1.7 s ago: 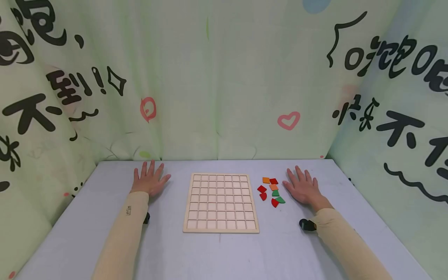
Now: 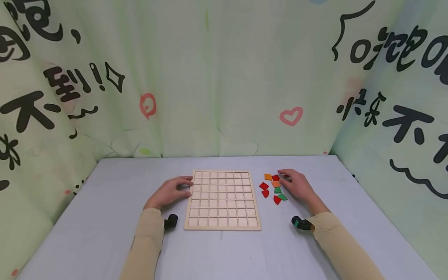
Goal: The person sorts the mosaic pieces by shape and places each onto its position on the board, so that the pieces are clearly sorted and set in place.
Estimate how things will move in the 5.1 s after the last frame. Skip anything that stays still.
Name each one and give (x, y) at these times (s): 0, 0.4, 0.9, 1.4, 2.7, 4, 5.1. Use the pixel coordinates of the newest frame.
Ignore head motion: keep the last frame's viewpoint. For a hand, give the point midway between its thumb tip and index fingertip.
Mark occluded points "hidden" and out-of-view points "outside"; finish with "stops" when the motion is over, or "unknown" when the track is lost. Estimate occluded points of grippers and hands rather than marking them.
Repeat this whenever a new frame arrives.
red square tile: (275, 178) (275, 179) (277, 177) (277, 175) (228, 179) (213, 187) (214, 188)
right hand: (283, 175) (282, 177) (282, 176) (282, 174) (232, 178) (219, 186) (220, 185)

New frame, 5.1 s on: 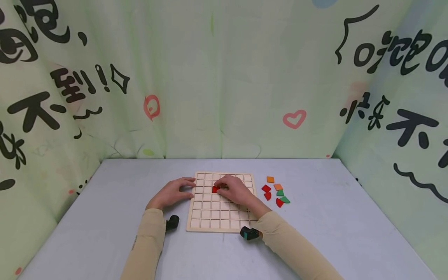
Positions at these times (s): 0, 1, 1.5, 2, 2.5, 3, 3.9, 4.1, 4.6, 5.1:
orange square tile: (270, 180) (270, 180) (270, 180) (270, 180) (270, 180) (270, 179) (270, 179) (270, 178) (269, 171) (260, 170)
right hand: (222, 187) (225, 182) (247, 172) (272, 170) (279, 177) (276, 178) (275, 178) (275, 177) (274, 171) (266, 170)

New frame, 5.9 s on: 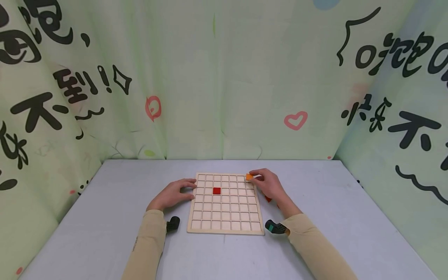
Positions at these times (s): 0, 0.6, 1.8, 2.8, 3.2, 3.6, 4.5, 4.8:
orange square tile: (249, 177) (240, 181) (225, 191) stops
right hand: (256, 176) (246, 180) (232, 190) (232, 189) (232, 188) (234, 185) (254, 176) (265, 175)

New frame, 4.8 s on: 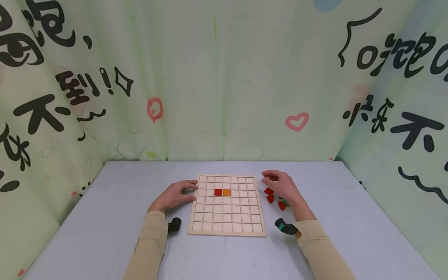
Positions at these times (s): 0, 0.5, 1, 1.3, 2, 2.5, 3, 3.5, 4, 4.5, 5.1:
light orange square tile: (281, 189) (281, 189) (281, 189) (280, 189) (277, 188) (276, 187) (275, 186) (275, 186) (274, 182) (260, 182) (243, 191)
right hand: (267, 176) (285, 179) (286, 184) (285, 185) (282, 186) (280, 184) (280, 184) (280, 184) (278, 181) (264, 181) (246, 189)

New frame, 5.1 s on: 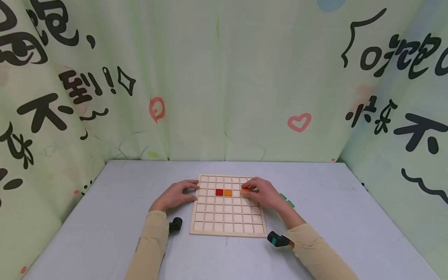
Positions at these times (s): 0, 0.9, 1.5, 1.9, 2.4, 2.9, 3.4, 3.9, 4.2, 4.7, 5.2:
right hand: (248, 189) (241, 191) (240, 191) (241, 190) (241, 191) (241, 191) (242, 190) (259, 184) (272, 183) (278, 188) (274, 190)

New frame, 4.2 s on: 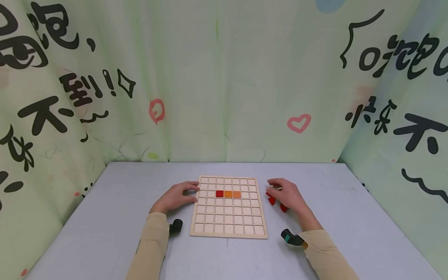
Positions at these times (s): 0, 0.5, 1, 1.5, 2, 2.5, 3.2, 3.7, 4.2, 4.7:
red square tile: (268, 194) (268, 194) (270, 193) (269, 191) (268, 191) (267, 191) (268, 191) (265, 187) (258, 186) (250, 190)
right hand: (273, 184) (278, 189) (274, 191) (274, 188) (274, 188) (273, 189) (272, 189) (270, 185) (263, 184) (254, 189)

